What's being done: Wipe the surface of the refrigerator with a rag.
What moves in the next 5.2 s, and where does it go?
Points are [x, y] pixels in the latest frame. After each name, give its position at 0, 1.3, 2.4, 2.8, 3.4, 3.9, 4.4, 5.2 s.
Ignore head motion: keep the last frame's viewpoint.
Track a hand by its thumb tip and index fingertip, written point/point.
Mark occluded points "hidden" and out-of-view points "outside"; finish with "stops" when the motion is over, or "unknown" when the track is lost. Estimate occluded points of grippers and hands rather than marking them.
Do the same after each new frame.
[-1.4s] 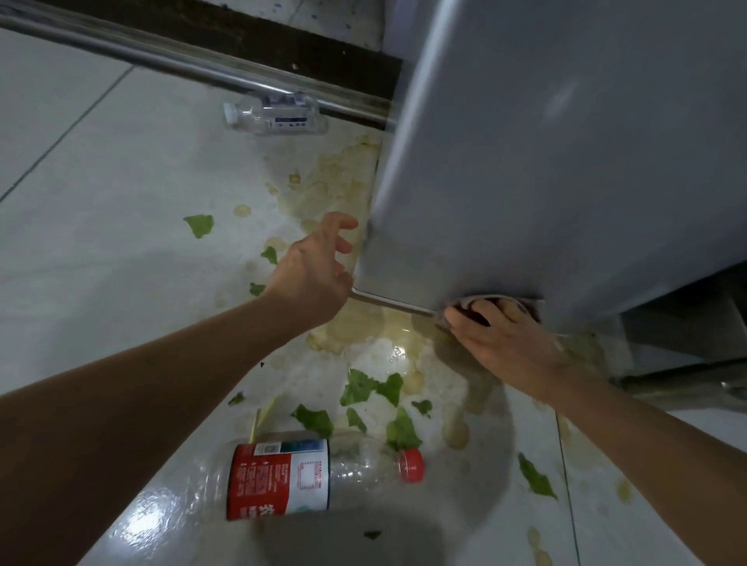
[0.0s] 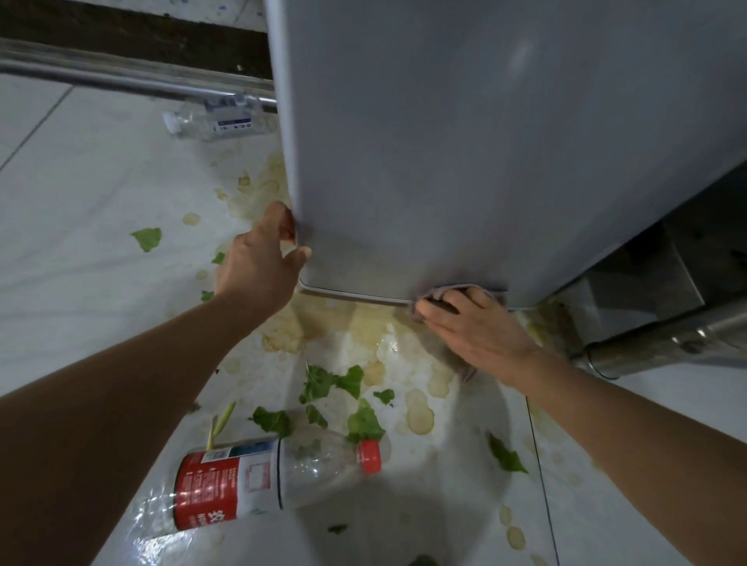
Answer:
brown cleaning rag: [455, 300] [499, 320] [311, 332] [236, 268] hidden hidden hidden hidden
left hand: [309, 243]/[294, 233] [307, 244]/[294, 231] [226, 280]/[240, 226] [11, 282]/[69, 173] unknown
right hand: [460, 321]/[426, 301] [526, 309]/[534, 304] [332, 305]/[321, 296] [267, 216]/[238, 180] unknown

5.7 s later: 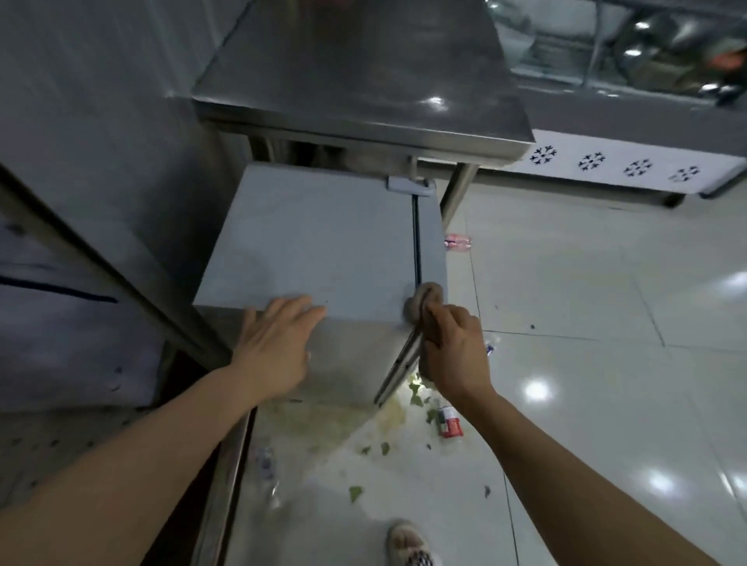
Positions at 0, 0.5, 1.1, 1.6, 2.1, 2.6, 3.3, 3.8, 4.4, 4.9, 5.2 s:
brown cleaning rag: [424, 313] [419, 311] [419, 330] [410, 329] [365, 332] [311, 337] [266, 318] [221, 307] [253, 349] [299, 356] [327, 333]
left hand: [311, 343]/[322, 296] [322, 332]/[325, 304] [330, 329]/[325, 305] [284, 323]/[273, 300] [259, 326]/[247, 301] [229, 326]/[191, 301] [234, 351]/[208, 325] [221, 355]/[187, 331] [209, 374]/[182, 354] [255, 361]/[227, 337] [269, 360]/[232, 336]
right hand: [436, 339]/[430, 304] [418, 329]/[426, 307] [413, 343]/[414, 330] [402, 343]/[405, 321] [363, 345]/[354, 328] [312, 350]/[291, 342] [263, 336]/[245, 315] [226, 322]/[196, 306] [271, 367]/[247, 358] [310, 376]/[290, 361] [332, 350]/[310, 336]

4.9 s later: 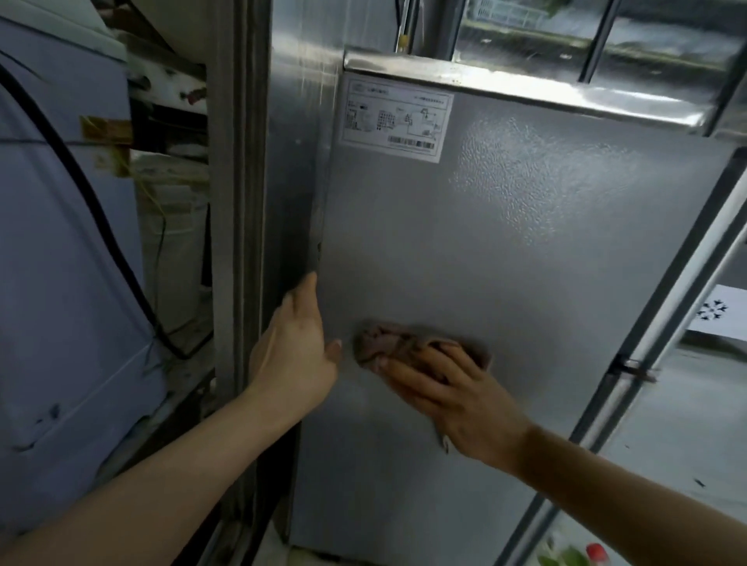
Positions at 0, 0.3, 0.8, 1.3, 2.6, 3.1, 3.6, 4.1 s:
brown cleaning rag: [414, 348] [529, 208] [547, 313] [567, 368] [472, 424] [414, 429] [379, 402] [347, 341]
left hand: [342, 331]/[315, 260] [368, 330]/[320, 267] [374, 330]/[310, 263] [370, 332]/[309, 268] [357, 376]/[304, 313] [326, 418]/[312, 350] [307, 452]/[306, 376] [273, 455]/[275, 396]
right hand: [432, 393]/[393, 362] [515, 277]/[491, 219] [568, 361]/[521, 329] [588, 436]/[557, 381] [481, 463]/[444, 436] [426, 459]/[391, 437] [385, 439]/[354, 410] [343, 377]/[322, 343]

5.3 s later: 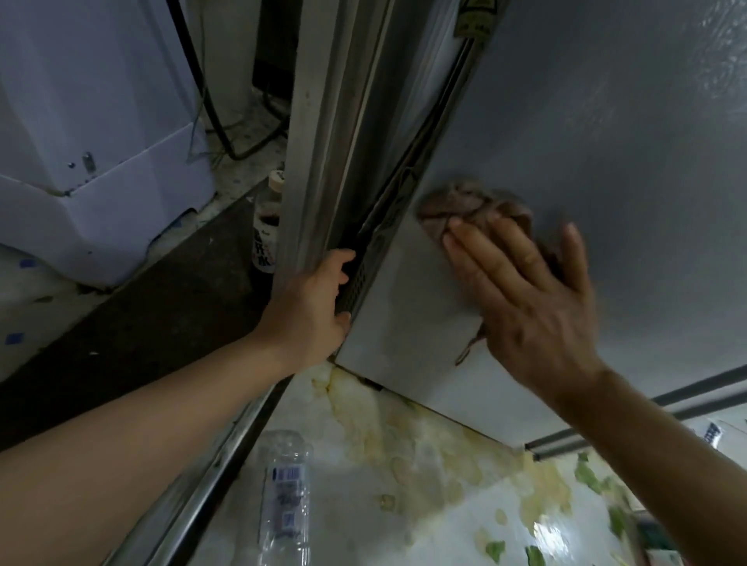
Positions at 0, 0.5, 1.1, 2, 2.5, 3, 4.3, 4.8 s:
brown cleaning rag: [481, 222] [505, 294] [582, 321] [608, 392] [624, 392] [571, 376] [397, 352] [376, 301]
left hand: [350, 307]/[353, 244] [393, 299]/[379, 253] [390, 294]/[377, 259] [386, 303]/[377, 258] [373, 327]/[363, 273] [370, 327]/[365, 280] [342, 351]/[356, 289] [314, 349]/[318, 299]
right hand: [501, 275]/[466, 225] [531, 340]/[493, 301] [616, 372]/[574, 333] [622, 423]/[597, 394] [629, 423]/[613, 390] [572, 407]/[569, 374] [411, 386]/[388, 359] [384, 333]/[363, 305]

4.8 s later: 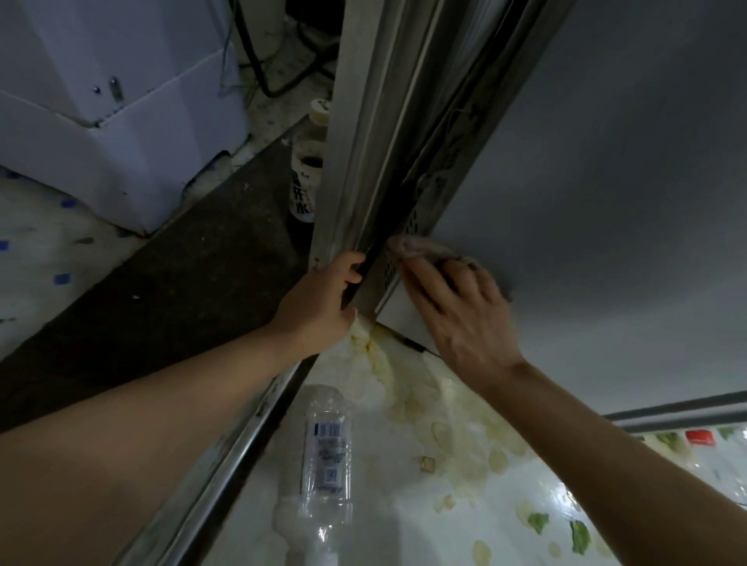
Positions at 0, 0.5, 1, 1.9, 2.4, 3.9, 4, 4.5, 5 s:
brown cleaning rag: [430, 254] [416, 253] [413, 334] [545, 402] [517, 390] [640, 463] [611, 445] [579, 422] [667, 418]
left hand: [357, 305]/[363, 250] [340, 313]/[346, 263] [361, 323]/[373, 270] [391, 324]/[394, 277] [407, 356]/[456, 328] [590, 403]/[617, 395] [605, 397]/[617, 390] [604, 380]/[628, 378] [644, 380]/[672, 371]
right hand: [437, 291]/[414, 258] [425, 288]/[407, 255] [446, 376]/[402, 349] [579, 451]/[525, 407] [540, 435]/[496, 402] [644, 462]/[653, 451] [597, 446]/[608, 431] [575, 414]/[609, 422] [667, 406]/[697, 410]

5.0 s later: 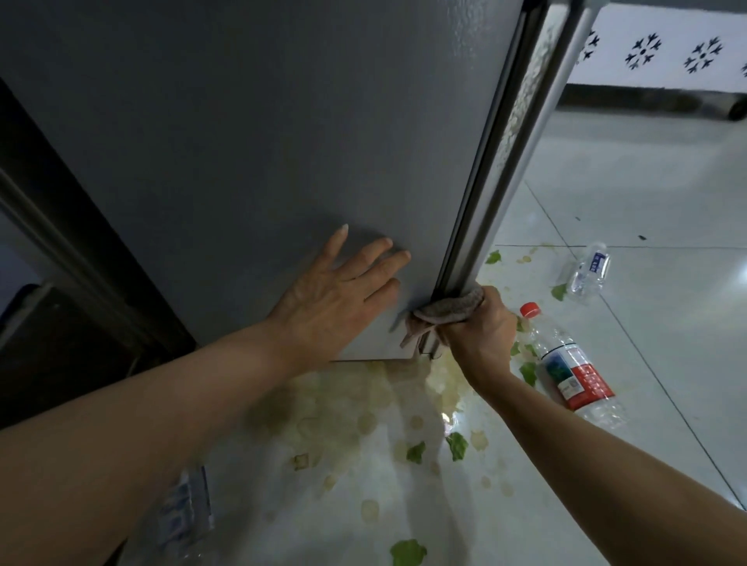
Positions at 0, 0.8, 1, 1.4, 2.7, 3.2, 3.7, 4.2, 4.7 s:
brown cleaning rag: [441, 315] [552, 32] [544, 27] outside hidden hidden hidden hidden hidden
left hand: [352, 301]/[385, 282] [389, 62]/outside outside unknown
right hand: [431, 306]/[461, 297] [536, 13]/outside [531, 17]/outside outside unknown

